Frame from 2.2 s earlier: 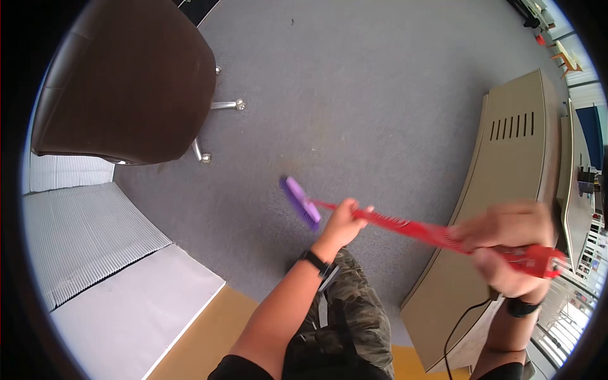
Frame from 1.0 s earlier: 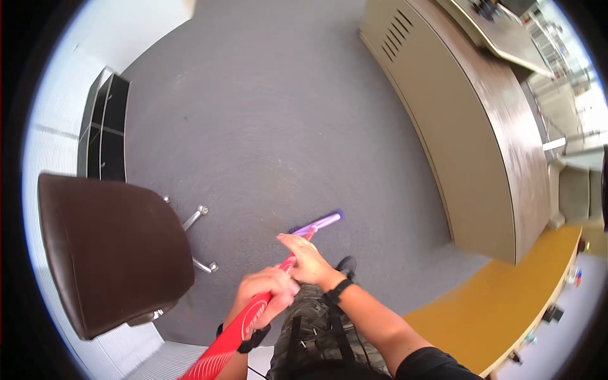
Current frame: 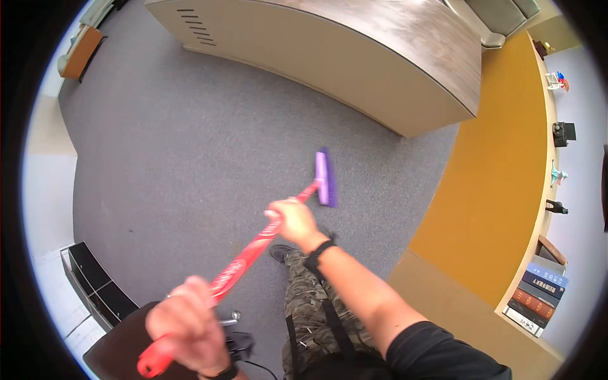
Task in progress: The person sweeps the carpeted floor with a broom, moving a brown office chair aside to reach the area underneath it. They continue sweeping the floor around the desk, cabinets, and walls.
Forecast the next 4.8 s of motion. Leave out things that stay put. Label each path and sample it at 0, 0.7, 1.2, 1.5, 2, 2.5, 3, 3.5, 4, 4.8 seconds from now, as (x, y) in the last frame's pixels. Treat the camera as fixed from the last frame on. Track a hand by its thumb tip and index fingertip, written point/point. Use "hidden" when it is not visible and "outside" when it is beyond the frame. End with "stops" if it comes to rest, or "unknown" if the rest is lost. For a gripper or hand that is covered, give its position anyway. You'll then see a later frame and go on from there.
red-handled broom with purple head: (266, 236) (391, 237) (404, 219) (410, 208) (424, 182) (363, 81) (325, 89) (192, 73) (178, 69) (178, 66)
left hand: (177, 353)/(198, 339) (350, 275)/(332, 280) (429, 254)/(396, 268) (409, 247)/(354, 260) (440, 194)/(425, 192) outside/(234, 8) (270, 24)/(261, 51) (69, 80)/(74, 109) (87, 58)/(88, 88) (99, 41)/(99, 66)
right hand: (272, 215)/(277, 215) (387, 223)/(392, 226) (386, 208)/(386, 209) (387, 202)/(388, 201) (410, 181)/(412, 182) (341, 114)/(342, 114) (332, 119)/(334, 120) (216, 104)/(215, 102) (204, 98)/(207, 98) (209, 98)/(210, 98)

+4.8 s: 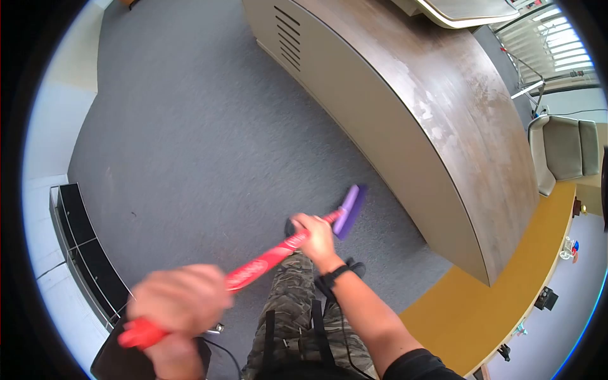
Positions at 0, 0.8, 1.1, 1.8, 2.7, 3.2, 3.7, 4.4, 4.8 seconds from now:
red-handled broom with purple head: (293, 243) (196, 236) (154, 252) (141, 130) (115, 112) (118, 116) (149, 141) (97, 173) (107, 193)
left hand: (193, 365)/(191, 341) (98, 347)/(108, 337) unknown
right hand: (295, 224)/(296, 223) (217, 219)/(215, 213) (182, 232)/(180, 227) (175, 156)/(172, 151) (152, 135)/(148, 132) (154, 139)/(153, 137) (206, 151)/(205, 148) (145, 167)/(141, 165) (149, 183)/(147, 182)

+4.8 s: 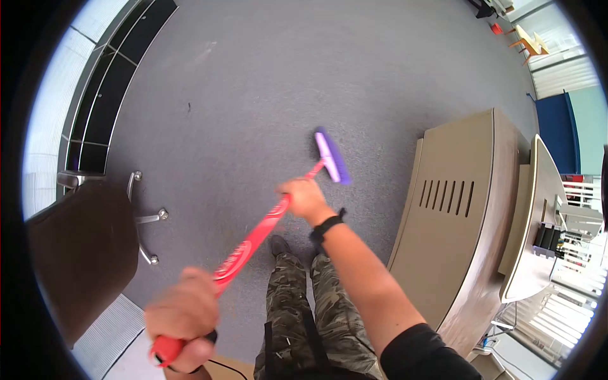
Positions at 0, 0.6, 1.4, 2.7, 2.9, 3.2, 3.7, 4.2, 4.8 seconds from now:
red-handled broom with purple head: (275, 214) (302, 273) (257, 298) (175, 250) (178, 244) (194, 216) (177, 286) (226, 290) (188, 273)
left hand: (215, 349)/(198, 338) (214, 330)/(207, 321) (154, 362)/(154, 354) unknown
right hand: (286, 198)/(282, 192) (318, 257)/(319, 256) (269, 275)/(273, 275) (200, 225)/(202, 221) (173, 238)/(171, 228) (174, 190)/(184, 196) (115, 337)/(136, 303) (186, 262)/(197, 267) (73, 304)/(133, 279)

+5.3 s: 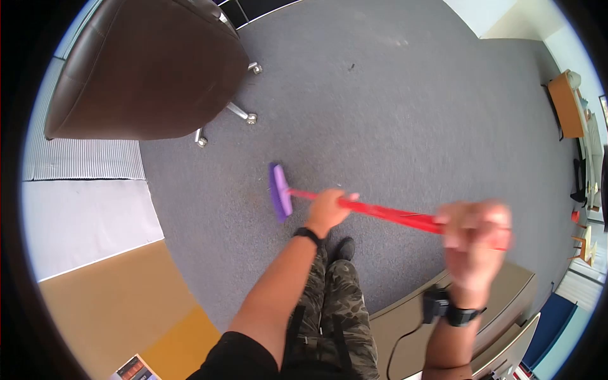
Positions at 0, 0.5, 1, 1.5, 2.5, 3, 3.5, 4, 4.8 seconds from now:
red-handled broom with purple head: (358, 206) (327, 233) (387, 174) (327, 245) (366, 252) (441, 245) (427, 243) (431, 260) (455, 267)
left hand: (355, 198)/(338, 207) (322, 226)/(303, 233) (385, 173)/(365, 179) (326, 240)/(307, 245) (350, 246)/(336, 248) (425, 238)/(411, 239) (403, 238)/(389, 236) (417, 252)/(404, 252) (444, 250)/(432, 251)
right hand: (482, 235)/(473, 225) (451, 256)/(443, 246) (553, 234)/(532, 218) (431, 262)/(417, 264) (473, 291)/(468, 295) unknown

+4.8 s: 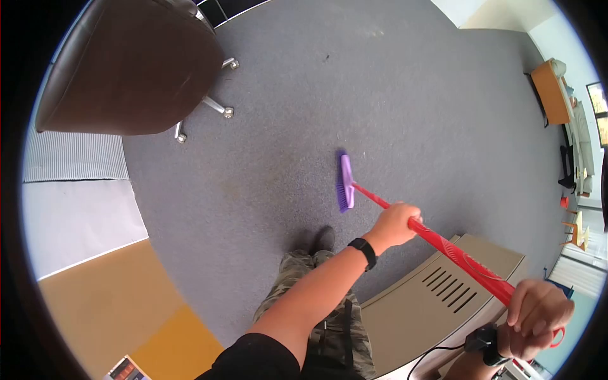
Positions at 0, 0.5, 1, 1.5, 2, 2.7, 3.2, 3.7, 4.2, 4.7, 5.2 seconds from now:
red-handled broom with purple head: (425, 233) (379, 268) (256, 353) outside outside (381, 291) (328, 246) (298, 196) (293, 199) (304, 207) (323, 245)
brown leather office chair: (133, 68) (133, 68) (133, 68) (133, 68) (133, 68) (129, 64) (134, 67) (135, 68) (128, 71) (118, 81) (111, 111)
left hand: (418, 224)/(405, 225) (365, 255)/(361, 240) (205, 313)/(204, 315) (166, 360)/(170, 358) (126, 309)/(130, 309) unknown
right hand: (543, 342)/(537, 330) (517, 357)/(510, 348) outside outside outside (476, 249)/(473, 248) (455, 188)/(453, 198) (392, 87)/(396, 104) (413, 92)/(412, 112) (432, 104)/(430, 120) (458, 160)/(452, 175)

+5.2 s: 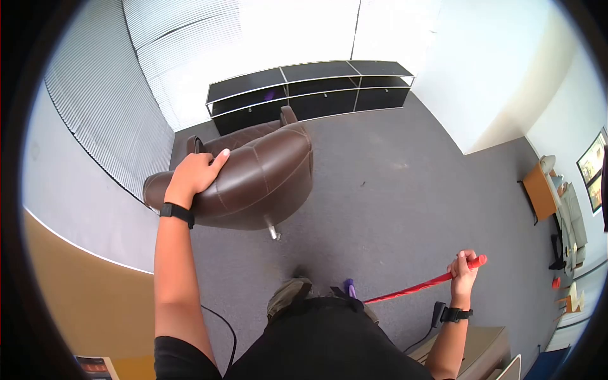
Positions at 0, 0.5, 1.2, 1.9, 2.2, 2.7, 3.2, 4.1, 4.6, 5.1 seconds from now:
red-handled broom with purple head: (414, 289) (429, 305) (420, 354) (451, 332) (465, 310) (470, 313) (469, 309) (389, 153) (321, 83) (207, 74)
brown leather office chair: (241, 179) (247, 225) (232, 324) (230, 366) (231, 367) (231, 372) (217, 366) stops
left hand: (227, 151)/(211, 170) (223, 241)/(205, 250) outside unknown
right hand: (462, 251)/(461, 256) (474, 270)/(472, 274) (474, 326)/(471, 328) (474, 276)/(472, 278) (483, 260)/(480, 262) (482, 253)/(481, 253) (489, 262)/(486, 264) (429, 112)/(426, 124) (339, 56)/(337, 66) (223, 52)/(220, 64)

